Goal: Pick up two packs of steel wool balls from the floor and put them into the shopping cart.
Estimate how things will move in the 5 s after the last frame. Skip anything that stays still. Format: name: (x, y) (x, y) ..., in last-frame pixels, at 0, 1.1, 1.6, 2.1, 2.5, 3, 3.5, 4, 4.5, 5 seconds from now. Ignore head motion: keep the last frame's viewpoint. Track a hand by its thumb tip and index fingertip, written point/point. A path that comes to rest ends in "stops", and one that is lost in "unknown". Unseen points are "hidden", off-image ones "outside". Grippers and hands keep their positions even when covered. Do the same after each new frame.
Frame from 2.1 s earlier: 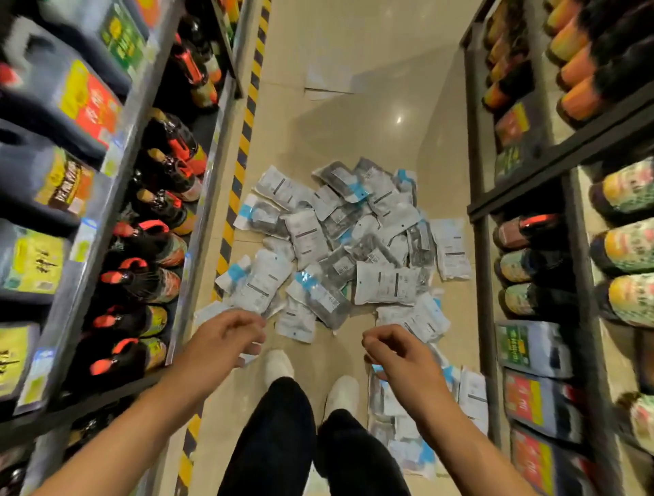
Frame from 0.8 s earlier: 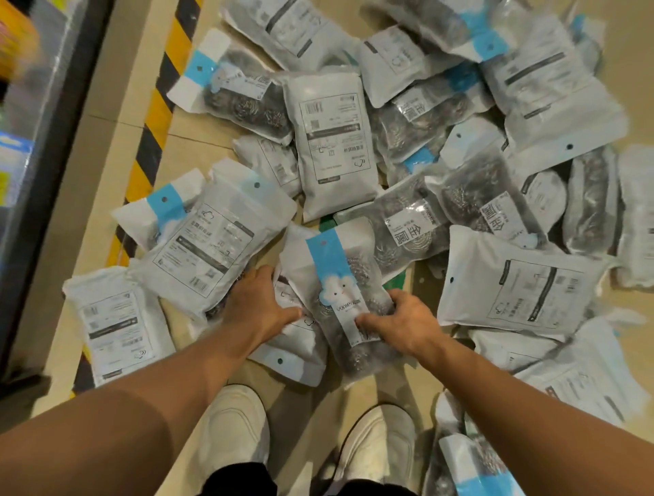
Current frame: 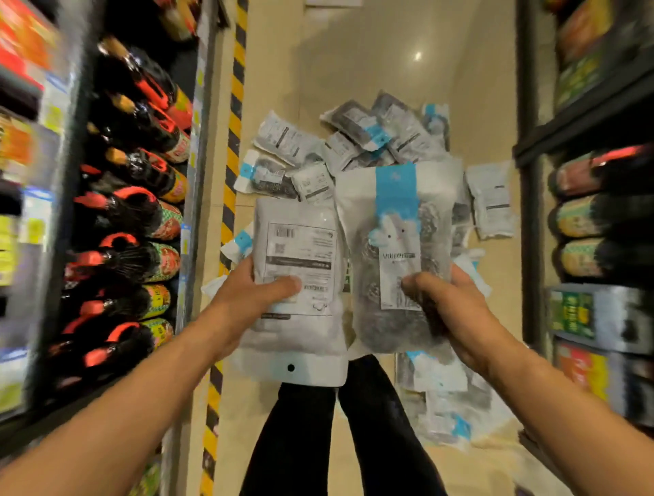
steel wool pack with white and blue wrapper: (296, 291) hidden hidden hidden hidden hidden hidden outside outside outside
steel wool pack with white and blue wrapper: (399, 258) hidden hidden hidden hidden hidden hidden hidden outside outside

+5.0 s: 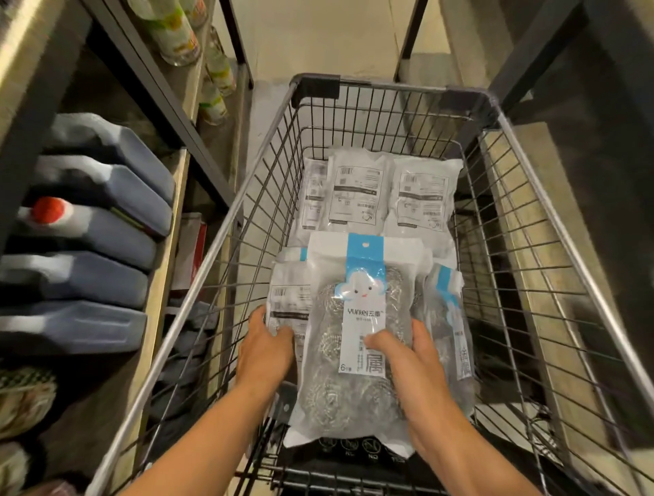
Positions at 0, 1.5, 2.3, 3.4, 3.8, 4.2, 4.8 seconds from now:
steel wool pack with white and blue wrapper: (289, 312) (302, 335) outside hidden hidden hidden hidden
steel wool pack with white and blue wrapper: (358, 340) (400, 330) outside hidden hidden hidden hidden
left hand: (287, 323)/(280, 305) (328, 332)/(273, 293) unknown
right hand: (365, 340)/(376, 312) (353, 344)/(357, 321) outside unknown

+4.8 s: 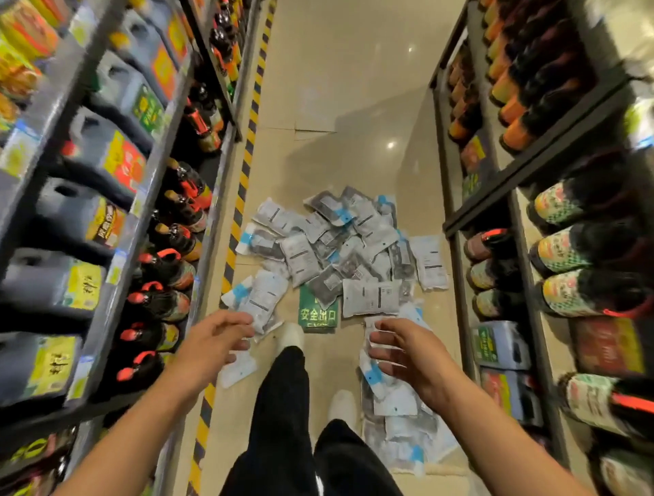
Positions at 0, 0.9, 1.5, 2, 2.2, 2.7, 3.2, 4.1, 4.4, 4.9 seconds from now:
steel wool pack with white and blue wrapper: (360, 269) (360, 269) (362, 277) (366, 271) (374, 256) (392, 204) (489, 151) outside outside outside
steel wool pack with white and blue wrapper: (370, 298) (370, 298) (369, 300) (378, 301) (395, 288) (467, 258) (627, 256) outside outside hidden
left hand: (246, 328)/(254, 323) (363, 269)/(363, 265) (366, 280)/(361, 264) (367, 275)/(359, 270) (375, 257)/(371, 258) (389, 199)/(380, 207) (508, 133)/(472, 139) outside outside outside
right hand: (383, 324)/(372, 327) (371, 294)/(365, 304) (375, 299)/(371, 298) (380, 300)/(380, 298) (395, 288)/(399, 283) (468, 262)/(469, 247) (643, 245)/outside outside outside unknown

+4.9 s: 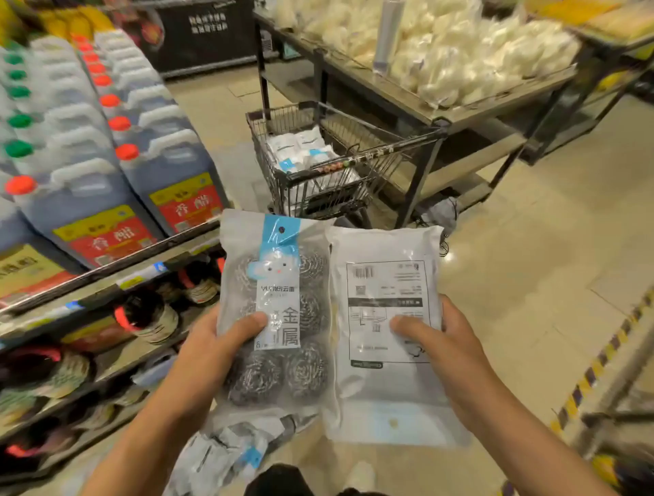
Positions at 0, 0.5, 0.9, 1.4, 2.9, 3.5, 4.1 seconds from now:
steel wool pack with white and blue wrapper: (274, 319) (351, 211) (362, 139) (366, 73) (321, 157) stops
steel wool pack with white and blue wrapper: (390, 332) (438, 218) (433, 147) (419, 79) (348, 161) (349, 163) (348, 151)
left hand: (264, 316)/(266, 305) (342, 205)/(345, 204) (353, 133)/(355, 131) (360, 69)/(358, 69) (316, 160)/(313, 158) (322, 159)/(309, 164) (320, 151)/(308, 156)
right hand: (392, 322)/(398, 299) (441, 211)/(443, 196) (435, 141)/(435, 129) (420, 71)/(415, 64) (354, 153)/(349, 155) (352, 157)/(357, 159) (350, 142)/(350, 148)

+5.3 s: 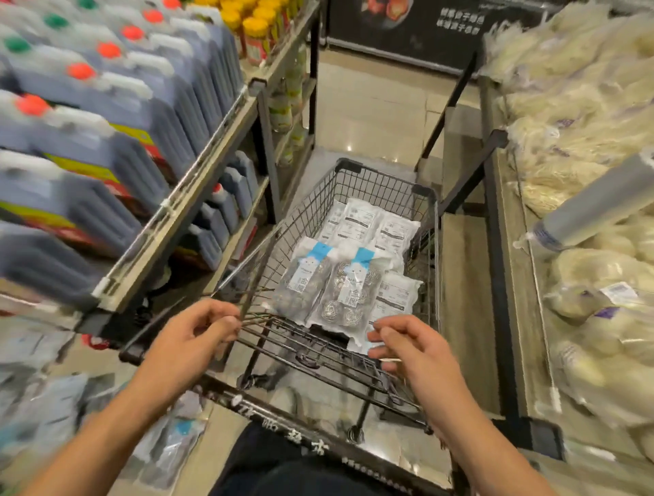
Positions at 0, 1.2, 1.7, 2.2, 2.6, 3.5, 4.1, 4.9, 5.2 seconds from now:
right hand: (385, 333)/(374, 328) outside outside outside outside outside outside outside unknown

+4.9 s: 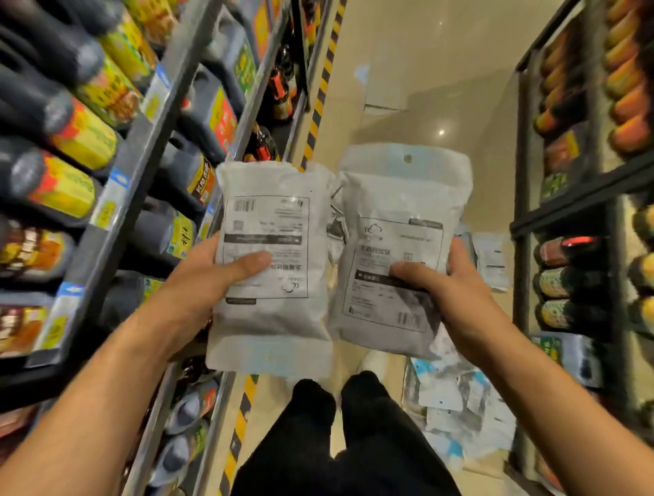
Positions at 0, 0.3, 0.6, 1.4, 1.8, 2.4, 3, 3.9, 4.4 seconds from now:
steel wool pack with white and blue wrapper: (274, 266) (353, 230) (466, 193) outside outside hidden hidden outside outside
steel wool pack with white and blue wrapper: (399, 251) (537, 239) (650, 235) outside hidden hidden hidden outside outside
left hand: (267, 259)/(271, 237) (355, 202)/(358, 163) (481, 170)/(482, 134) outside unknown
right hand: (395, 267)/(412, 236) (549, 259)/(540, 215) (653, 248)/outside outside unknown

